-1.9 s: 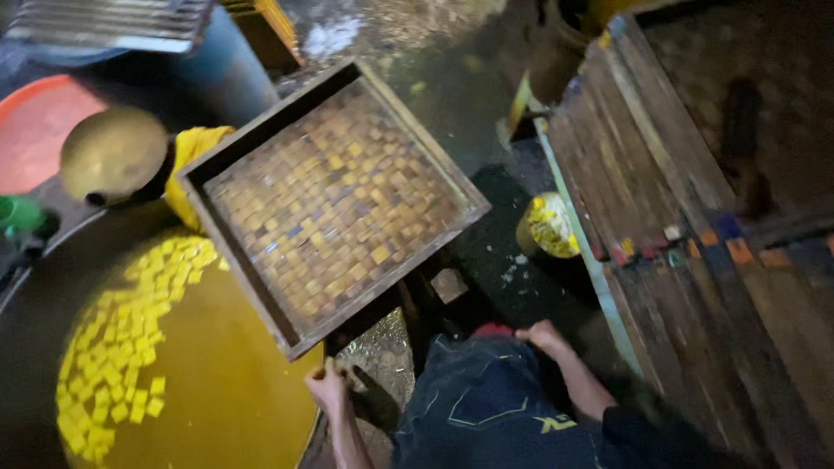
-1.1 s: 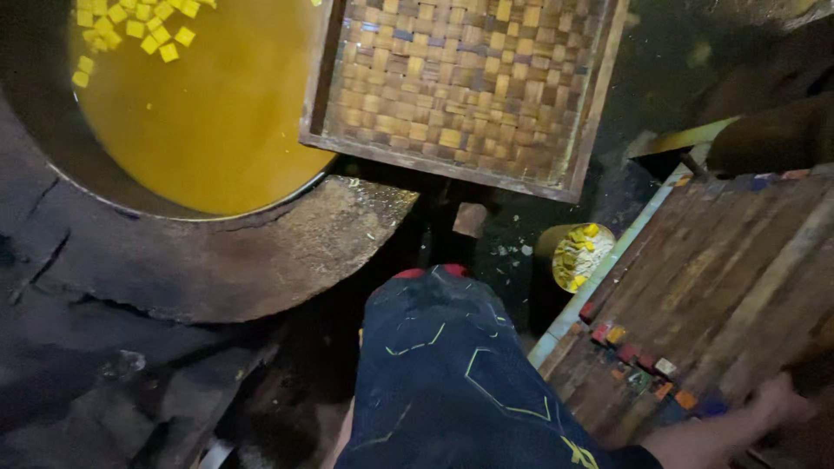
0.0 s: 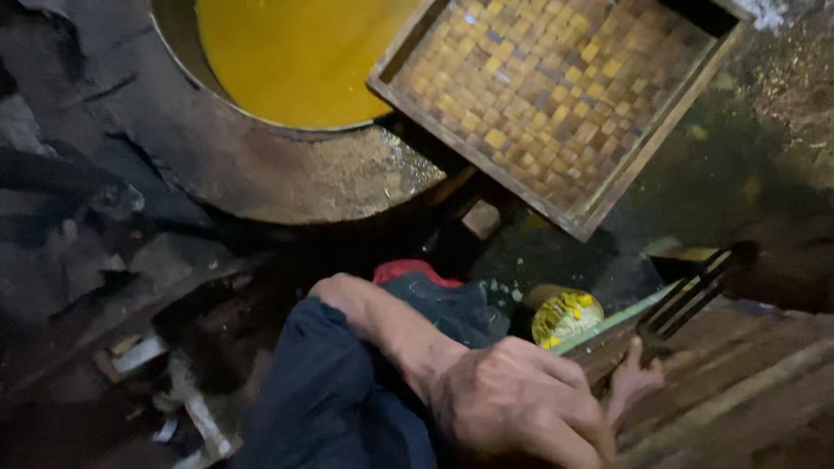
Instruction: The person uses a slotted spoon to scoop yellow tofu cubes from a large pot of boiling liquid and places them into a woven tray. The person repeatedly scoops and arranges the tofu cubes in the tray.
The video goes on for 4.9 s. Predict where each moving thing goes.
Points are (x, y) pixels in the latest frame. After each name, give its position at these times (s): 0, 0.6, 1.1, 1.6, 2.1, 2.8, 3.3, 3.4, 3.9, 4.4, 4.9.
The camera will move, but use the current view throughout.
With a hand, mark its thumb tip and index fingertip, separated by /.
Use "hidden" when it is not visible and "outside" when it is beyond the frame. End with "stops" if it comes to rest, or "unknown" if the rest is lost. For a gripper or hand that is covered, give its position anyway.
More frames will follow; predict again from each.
long slotted spoon: (687, 298) (633, 225) (390, 39) outside outside outside outside outside outside (462, 92) (451, 97)
batch of yellow tofu cubes: hidden hidden hidden hidden outside (320, 28) outside outside outside (470, 102) (432, 79)
left hand: (564, 467)/(592, 453) (366, 308)/(403, 312) (306, 105)/(298, 90) (317, 107)/(309, 106) (321, 113)/(318, 110) (332, 132)/(320, 132) (331, 130)/(313, 120) (331, 135)/(321, 126) (326, 118)/(312, 122) (326, 112)/(315, 108) (345, 163)/(341, 158)
right hand: (623, 340)/(620, 352) (593, 285)/(593, 296) (417, 99)/(414, 110) (344, 10)/(349, 39) outside (317, 40)/(325, 66) outside outside (437, 51)/(439, 66) (500, 149)/(515, 157) (493, 155)/(498, 142)

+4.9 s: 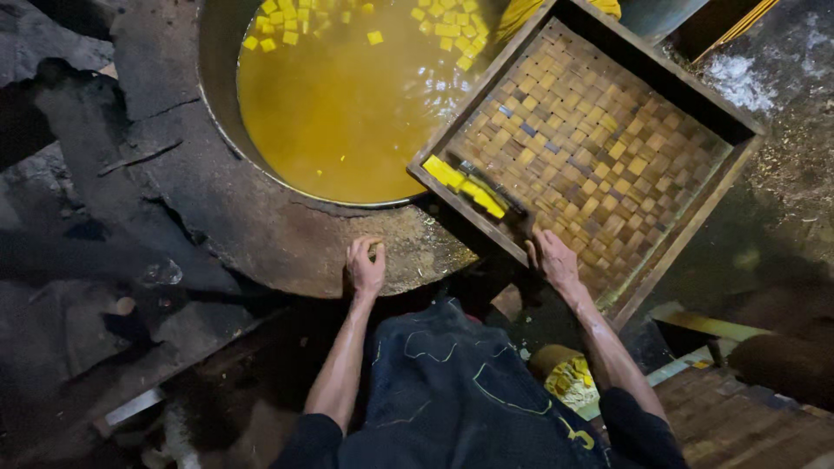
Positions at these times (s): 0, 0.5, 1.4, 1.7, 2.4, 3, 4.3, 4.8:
long slotted spoon: (493, 191) (575, 172) (666, 289) (662, 294) (378, 96) (451, 40) outside outside
batch of yellow tofu cubes: hidden hidden hidden hidden hidden (472, 37) (363, 10) (320, 3)
left hand: (382, 240)/(378, 234) (438, 216)/(428, 202) (467, 136)/(446, 127) (433, 159)/(418, 140) (343, 183)/(328, 170) (357, 207)/(346, 203) (345, 174)/(336, 172) (344, 182)/(334, 183)
right hand: (526, 240)/(530, 227) (582, 236)/(589, 226) (600, 306)/(606, 318) (606, 328)/(615, 332) (385, 125)/(379, 141) (440, 57)/(427, 74) (362, 21)/(369, 41) (334, 41)/(336, 59)

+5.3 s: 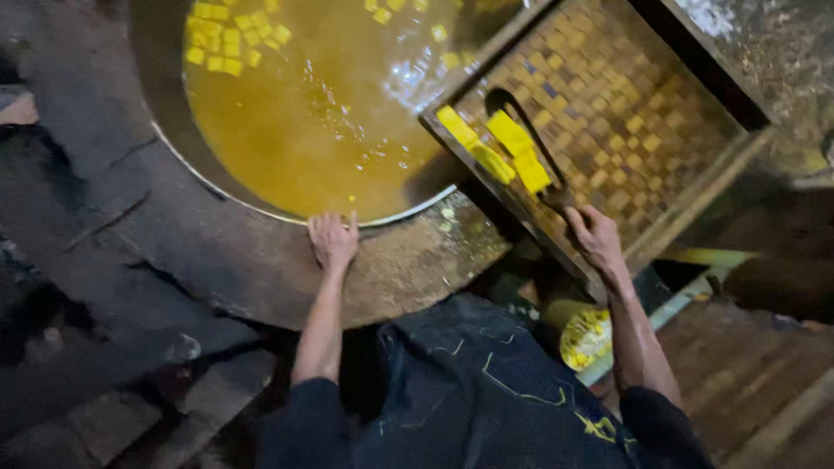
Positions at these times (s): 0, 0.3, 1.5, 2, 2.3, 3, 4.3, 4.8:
long slotted spoon: (528, 150) (565, 203) (402, 132) (294, 117) (269, 58) (372, 111) (650, 253) (607, 221)
batch of yellow tofu cubes: (519, 150) (550, 199) (535, 208) stops
batch of yellow tofu cubes: hidden hidden hidden hidden (256, 48) (366, 101) (564, 243) (582, 257)
left hand: (356, 207)/(337, 206) (362, 209)/(345, 203) (351, 205)/(331, 192) (349, 213)/(333, 203) (363, 216)/(341, 208) (358, 207)/(341, 205) (611, 280)/(606, 266) (367, 218)/(354, 206)
right hand: (569, 211)/(568, 219) (599, 255)/(602, 254) (448, 204)/(445, 197) (300, 128)/(310, 149) (266, 69)/(283, 75) (437, 162)/(437, 164) (665, 319)/(668, 316) (610, 289)/(606, 292)

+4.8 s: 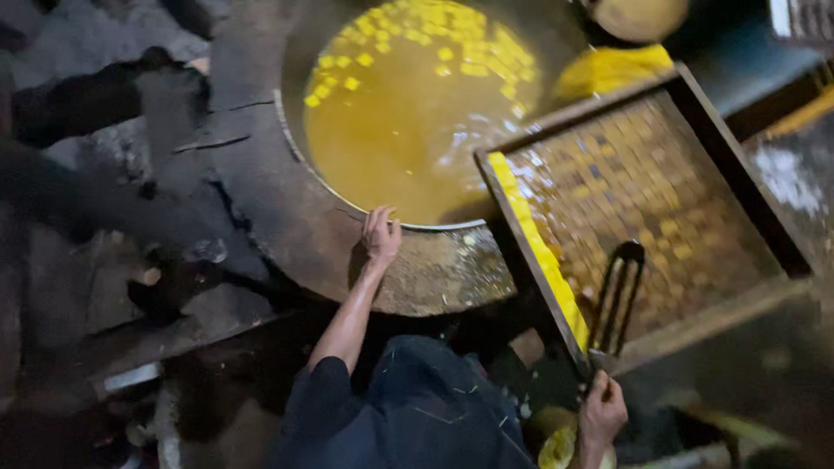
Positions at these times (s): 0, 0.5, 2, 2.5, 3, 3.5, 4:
long slotted spoon: (616, 306) (429, 127) (375, 99) (363, 72) (389, 24) (543, 161) (561, 192)
batch of yellow tofu cubes: hidden hidden (379, 100) (364, 72) (391, 16) (542, 154) (529, 183)
left hand: (401, 214)/(395, 201) (382, 206)/(371, 191) (384, 225)/(374, 223) (388, 224)/(374, 212) (384, 215)/(374, 215) (387, 207)/(374, 196) (389, 203)/(373, 191)
right hand: (600, 372)/(596, 377) (438, 165)/(431, 181) (383, 120)/(388, 139) (363, 90)/(366, 108) (397, 72)/(395, 86) (554, 216)/(557, 226) (553, 242)/(563, 244)

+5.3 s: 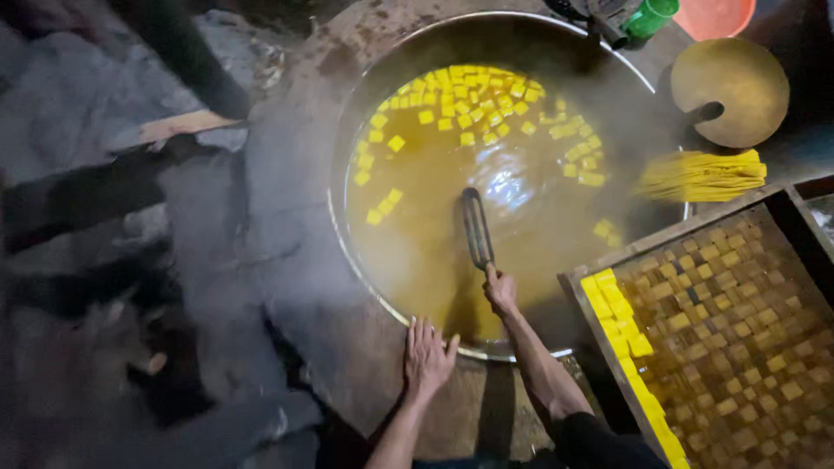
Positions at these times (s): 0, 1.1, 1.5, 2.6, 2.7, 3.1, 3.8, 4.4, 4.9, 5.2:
long slotted spoon: (478, 233) (509, 155) (542, 173) (678, 232) (681, 274) (680, 405) (710, 439) (487, 267) (451, 228) (538, 175)
batch of yellow tofu cubes: hidden (506, 160) (534, 185) (669, 217) (670, 260) (674, 390) (663, 406) stops
batch of yellow tofu cubes: hidden hidden hidden hidden hidden hidden hidden hidden (456, 205) (545, 150)
left hand: (457, 334)/(438, 326) (456, 344)/(439, 334) (458, 340)/(441, 330) (467, 332)/(441, 313) (466, 333)/(441, 318) (467, 338)/(446, 325) (657, 408)/(653, 371) (459, 324)/(441, 300) (439, 338)/(435, 316) (459, 328)/(437, 306)
right hand: (485, 255)/(481, 277) (506, 189)/(497, 206) (527, 186)/(520, 204) (675, 306)/(659, 317) (691, 353)/(680, 358) outside outside (510, 316)/(508, 321) (446, 236)/(437, 251) (533, 233)/(524, 245)

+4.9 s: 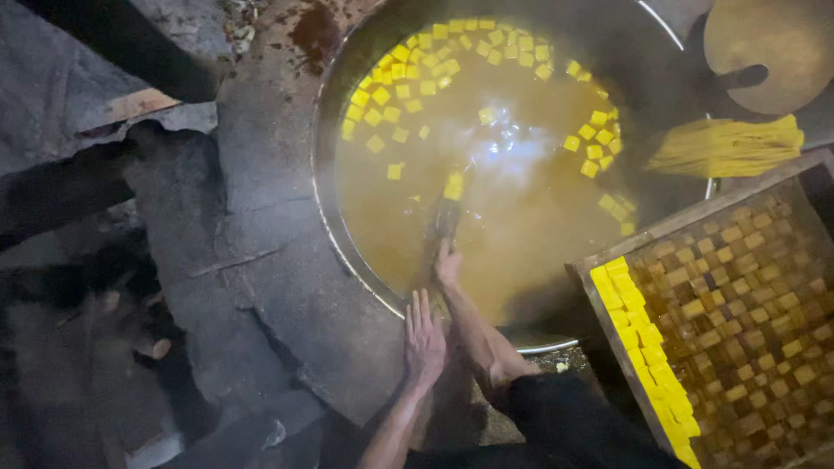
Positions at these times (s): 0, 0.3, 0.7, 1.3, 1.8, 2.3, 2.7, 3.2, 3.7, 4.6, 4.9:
long slotted spoon: (448, 211) (545, 151) (715, 327) outside outside outside (808, 462) outside (694, 419) (751, 419) outside
batch of yellow tofu cubes: (453, 186) (553, 123) (718, 307) outside outside (713, 463) (713, 463) hidden hidden hidden hidden
left hand: (439, 327)/(434, 305) (460, 318)/(435, 294) (452, 315)/(442, 297) (630, 398)/(634, 385) outside/(736, 452) outside/(679, 468) (452, 346)/(436, 322) (452, 349)/(438, 324) (457, 347)/(439, 320) (456, 348)/(437, 320) (601, 415)/(607, 383)
right hand: (443, 220)/(434, 236) (538, 216)/(529, 228) (738, 423)/(730, 414) outside outside outside outside outside outside outside outside

